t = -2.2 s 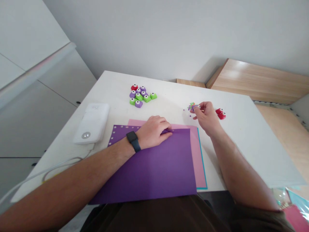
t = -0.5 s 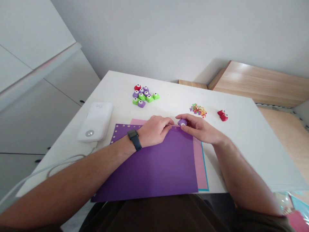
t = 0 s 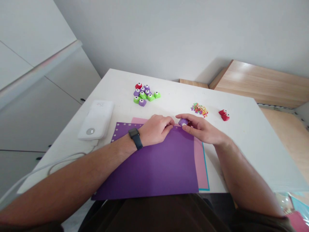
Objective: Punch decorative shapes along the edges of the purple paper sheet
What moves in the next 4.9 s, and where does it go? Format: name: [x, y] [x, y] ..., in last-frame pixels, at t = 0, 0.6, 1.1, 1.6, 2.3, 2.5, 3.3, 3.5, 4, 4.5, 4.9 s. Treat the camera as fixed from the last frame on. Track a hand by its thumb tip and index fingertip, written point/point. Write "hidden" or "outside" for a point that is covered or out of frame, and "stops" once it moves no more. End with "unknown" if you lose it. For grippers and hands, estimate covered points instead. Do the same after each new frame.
small purple craft punch: [183, 122] [184, 122] [183, 125] [182, 127] stops
right hand: [184, 128]/[177, 118] [183, 127]/[179, 118] [183, 131]/[177, 123] [182, 133]/[176, 125] [182, 134]/[176, 126] [182, 133]/[176, 127] [181, 134]/[177, 129] [180, 134]/[177, 130] [180, 133]/[177, 129] stops

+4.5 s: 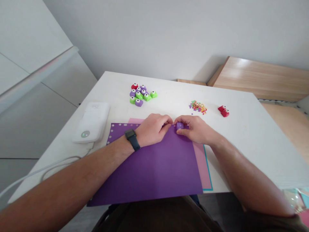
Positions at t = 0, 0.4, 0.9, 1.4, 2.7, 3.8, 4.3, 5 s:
right hand: [178, 132]/[174, 127] [180, 131]/[174, 126] [182, 133]/[174, 125] [181, 132]/[173, 126] [181, 128]/[178, 123] [182, 127]/[179, 125] [187, 122]/[183, 120] [190, 119]/[189, 121]

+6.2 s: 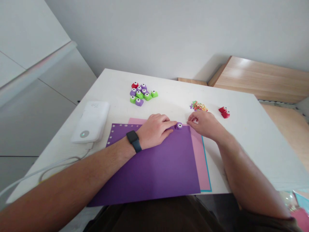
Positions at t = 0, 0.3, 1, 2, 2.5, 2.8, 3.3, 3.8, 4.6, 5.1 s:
small purple craft punch: [179, 126] [179, 126] [179, 127] [180, 128] [180, 128] [180, 128] [179, 128] [179, 127] [185, 121] [184, 123]
right hand: [191, 120]/[190, 121] [196, 113]/[195, 115] [180, 132]/[179, 124] [179, 133]/[175, 127] [178, 133]/[175, 128] [178, 132]/[175, 127] [178, 134]/[174, 126] [179, 133]/[174, 124] [184, 125]/[180, 118] [184, 128]/[179, 119]

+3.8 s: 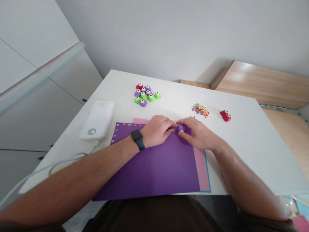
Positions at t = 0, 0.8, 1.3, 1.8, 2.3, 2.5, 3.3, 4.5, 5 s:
small purple craft punch: [181, 128] [186, 123] [186, 125] [185, 127] stops
right hand: [181, 134]/[176, 125] [186, 127]/[182, 120] [186, 129]/[181, 120] [185, 132]/[180, 123] [186, 133]/[181, 127] [186, 133]/[182, 128] [184, 132]/[181, 127] stops

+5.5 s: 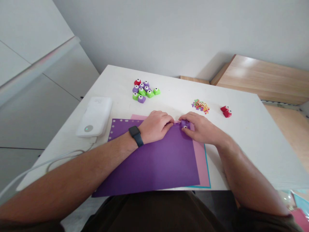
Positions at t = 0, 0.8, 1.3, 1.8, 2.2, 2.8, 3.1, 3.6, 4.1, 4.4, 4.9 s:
small purple craft punch: [185, 125] [183, 122] [183, 122] [183, 122] [183, 122] [184, 120] [187, 115] [188, 113] [191, 113] [193, 111] [194, 106]
right hand: [185, 129]/[179, 122] [187, 126]/[184, 121] [187, 124]/[184, 121] [187, 123]/[184, 123] [188, 124]/[185, 122] [187, 122]/[186, 119] [189, 117]/[188, 113] [189, 115]/[191, 111] [191, 118]/[188, 110] [193, 115]/[191, 107] [194, 106]/[194, 102]

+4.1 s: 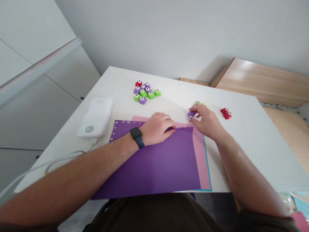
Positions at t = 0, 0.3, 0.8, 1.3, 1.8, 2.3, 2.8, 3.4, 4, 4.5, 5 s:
small purple craft punch: [192, 115] [194, 112] [195, 108] [195, 109] [197, 110] [191, 111] [190, 115] [192, 113] [191, 116] [190, 113] [197, 111]
left hand: [175, 130]/[175, 130] [175, 130]/[175, 130] [175, 130]/[174, 131] [175, 130]/[174, 131] [175, 130]/[174, 130] [176, 130]/[174, 130] [175, 131]/[175, 131] [175, 130]/[175, 130] [175, 130]/[178, 124] [175, 130]/[180, 121] [174, 130]/[180, 121]
right hand: [192, 120]/[189, 112] [194, 117]/[192, 109] [195, 108]/[195, 103] [199, 103]/[194, 111] [203, 100]/[195, 112] [189, 112]/[189, 112] [189, 113]/[190, 113] [194, 106]/[193, 118] [194, 106]/[191, 120] [192, 108]/[190, 113] [194, 112]/[194, 109]

